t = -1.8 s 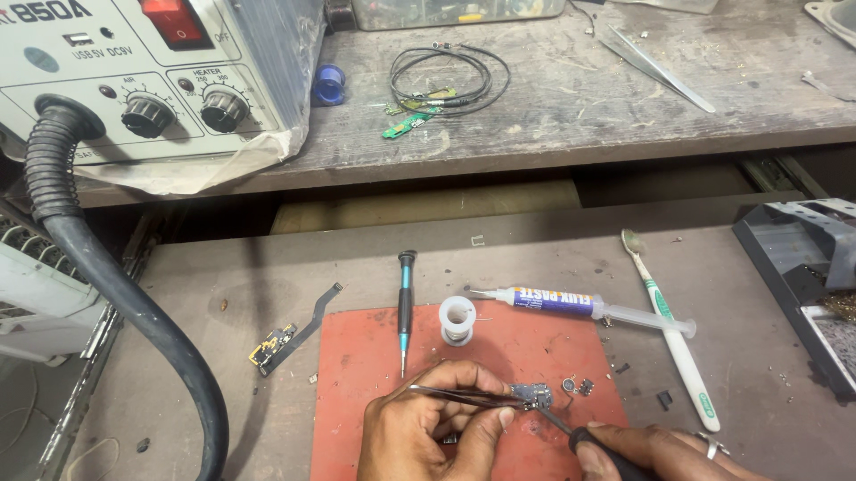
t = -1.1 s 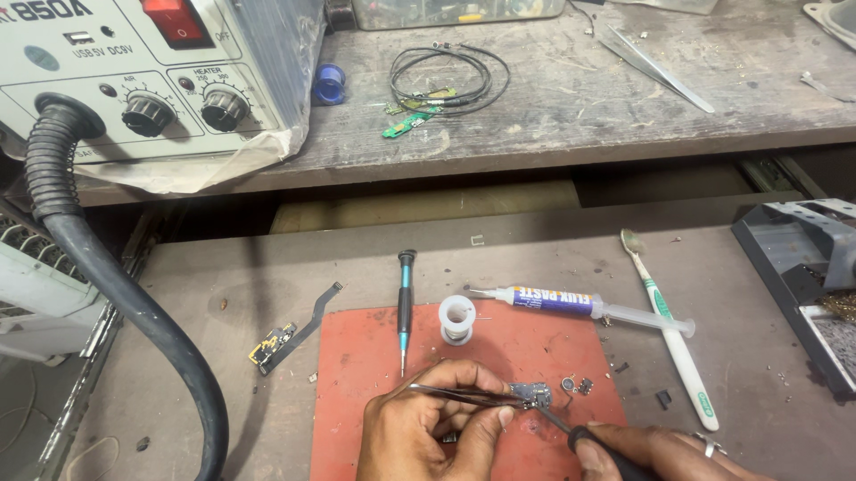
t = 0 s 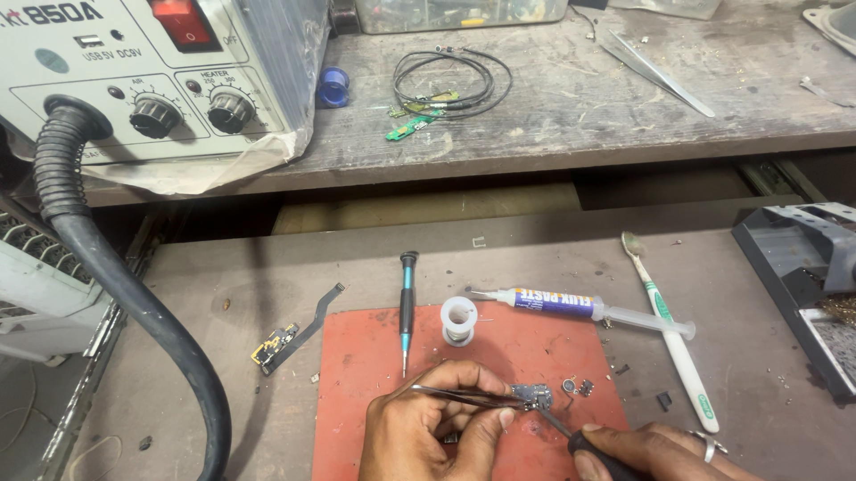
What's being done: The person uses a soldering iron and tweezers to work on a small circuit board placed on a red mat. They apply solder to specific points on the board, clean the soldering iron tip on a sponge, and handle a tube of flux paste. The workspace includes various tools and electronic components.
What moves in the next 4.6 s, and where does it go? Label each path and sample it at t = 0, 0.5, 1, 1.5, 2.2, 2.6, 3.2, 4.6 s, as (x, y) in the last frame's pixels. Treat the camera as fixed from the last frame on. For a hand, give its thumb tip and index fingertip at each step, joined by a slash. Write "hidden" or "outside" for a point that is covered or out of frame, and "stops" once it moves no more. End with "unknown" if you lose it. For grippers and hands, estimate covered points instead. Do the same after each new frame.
soldering iron with dark handle: (590, 450) (591, 444) (609, 447) (623, 452) (618, 451) (617, 450) (617, 451) (713, 445)
dark metal tweezers: (468, 395) (468, 393) (466, 385) (487, 365) (485, 387) (483, 385) (482, 385) (571, 357)
left hand: (496, 411)/(501, 393) (501, 405)/(506, 392) (498, 399)/(496, 382) (493, 403)/(495, 378) (509, 404)/(506, 383) (505, 403)/(506, 382) (503, 402)/(502, 390) (555, 310)/(583, 297)
right hand: (581, 440)/(598, 430) (588, 428)/(607, 423) (591, 436)/(605, 422) (596, 437)/(604, 422) (596, 435)/(607, 420) (596, 439)/(608, 425) (595, 437)/(607, 423) (686, 423)/(685, 405)

